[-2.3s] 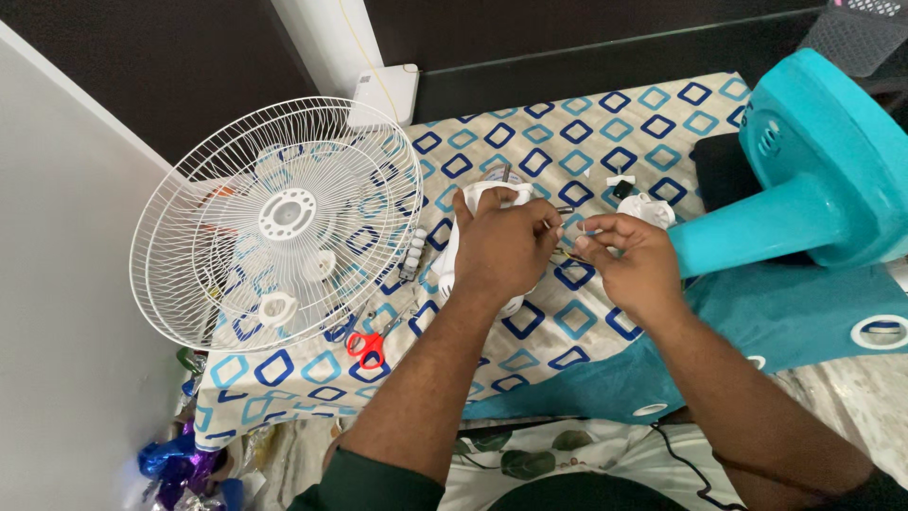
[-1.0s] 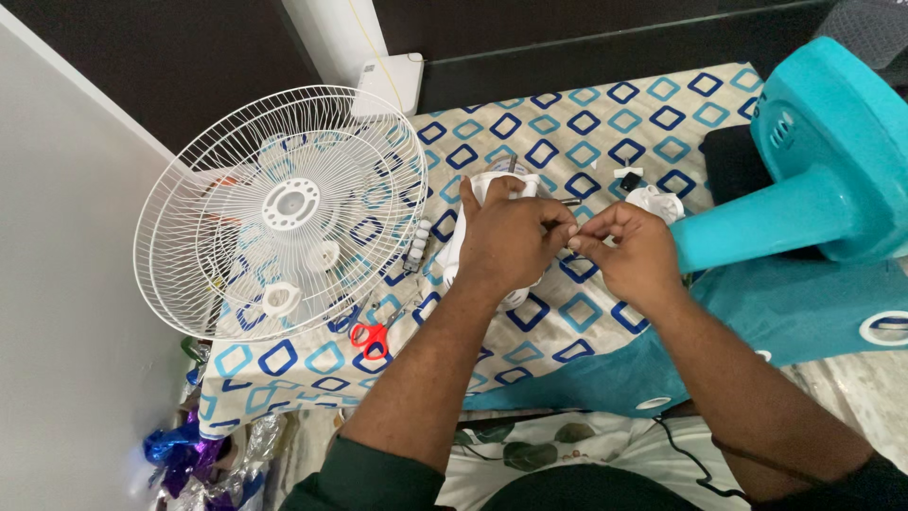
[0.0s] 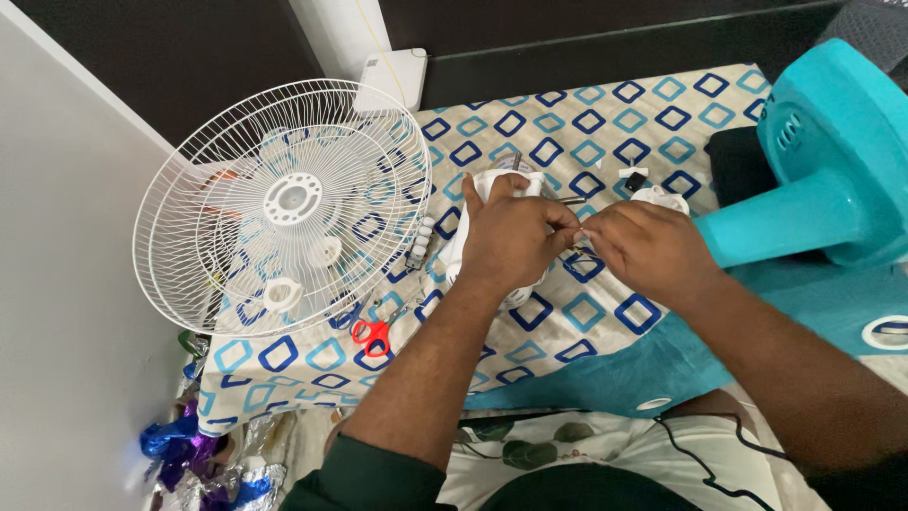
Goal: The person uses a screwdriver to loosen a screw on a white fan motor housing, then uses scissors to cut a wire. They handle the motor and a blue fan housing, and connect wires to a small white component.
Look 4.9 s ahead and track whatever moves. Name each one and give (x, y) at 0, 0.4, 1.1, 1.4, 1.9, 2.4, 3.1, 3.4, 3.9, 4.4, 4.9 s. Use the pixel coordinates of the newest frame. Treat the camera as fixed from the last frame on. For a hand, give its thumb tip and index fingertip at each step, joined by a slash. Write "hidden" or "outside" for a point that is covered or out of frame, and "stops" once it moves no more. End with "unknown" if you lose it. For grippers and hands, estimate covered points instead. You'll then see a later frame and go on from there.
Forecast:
right hand: (588, 237)/(591, 229) (590, 234)/(595, 228) (587, 224)/(591, 229) (583, 217)/(591, 225) (596, 233)/(586, 215) (589, 233)/(593, 225) (583, 225)/(596, 231) (587, 211)/(597, 222) (579, 226)/(591, 225) (601, 194)/(598, 219) (579, 216)/(588, 226)

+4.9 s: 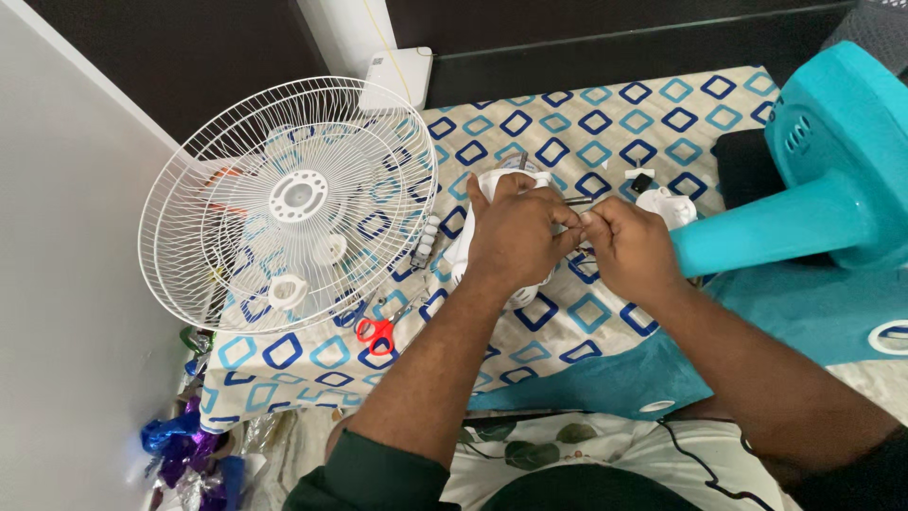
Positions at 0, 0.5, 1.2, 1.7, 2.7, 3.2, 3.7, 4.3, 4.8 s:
left hand: (584, 239)/(578, 233) (582, 241)/(579, 238) (582, 240)/(577, 237) (584, 240)/(577, 236) (579, 234)/(579, 230) (539, 226)/(562, 206) (557, 236)/(565, 234) (566, 250)/(579, 239) (572, 244)/(573, 238)
right hand: (583, 215)/(592, 225) (605, 205)/(599, 219) (589, 211)/(601, 244) (579, 218)/(589, 226) (581, 213)/(593, 227) (622, 234)/(626, 235) (589, 274)/(597, 257) (591, 274)/(596, 254) (606, 276)/(608, 264)

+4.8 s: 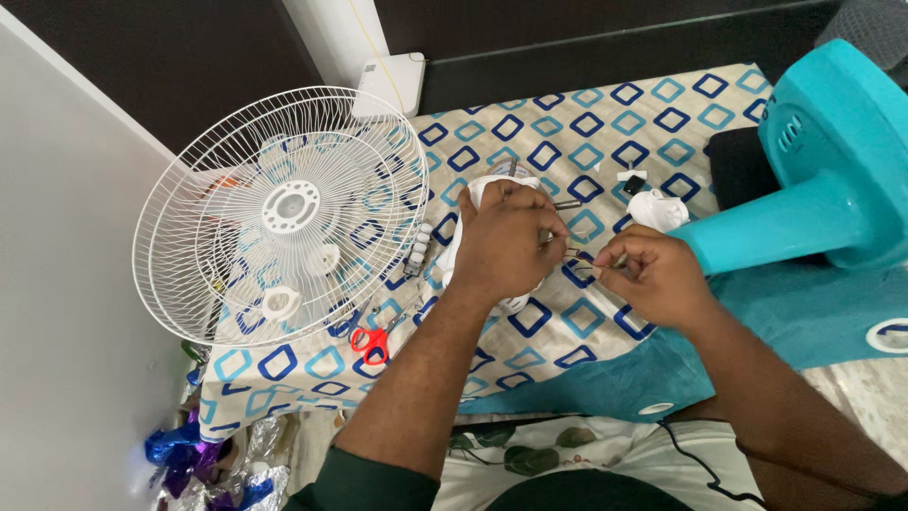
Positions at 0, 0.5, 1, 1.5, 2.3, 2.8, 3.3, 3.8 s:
left hand: (562, 247)/(562, 241) (557, 223)/(554, 223) (555, 228)/(561, 218) (567, 234)/(569, 227) (573, 236)/(572, 232) (571, 240)/(571, 236) (572, 237)/(571, 234) (574, 246)/(572, 241)
right hand: (597, 278)/(600, 266) (614, 247)/(605, 231) (587, 243)/(581, 232) (584, 243)/(578, 234) (579, 243)/(583, 238) (577, 243)/(585, 238) (587, 242)/(584, 225) (584, 244)/(589, 236)

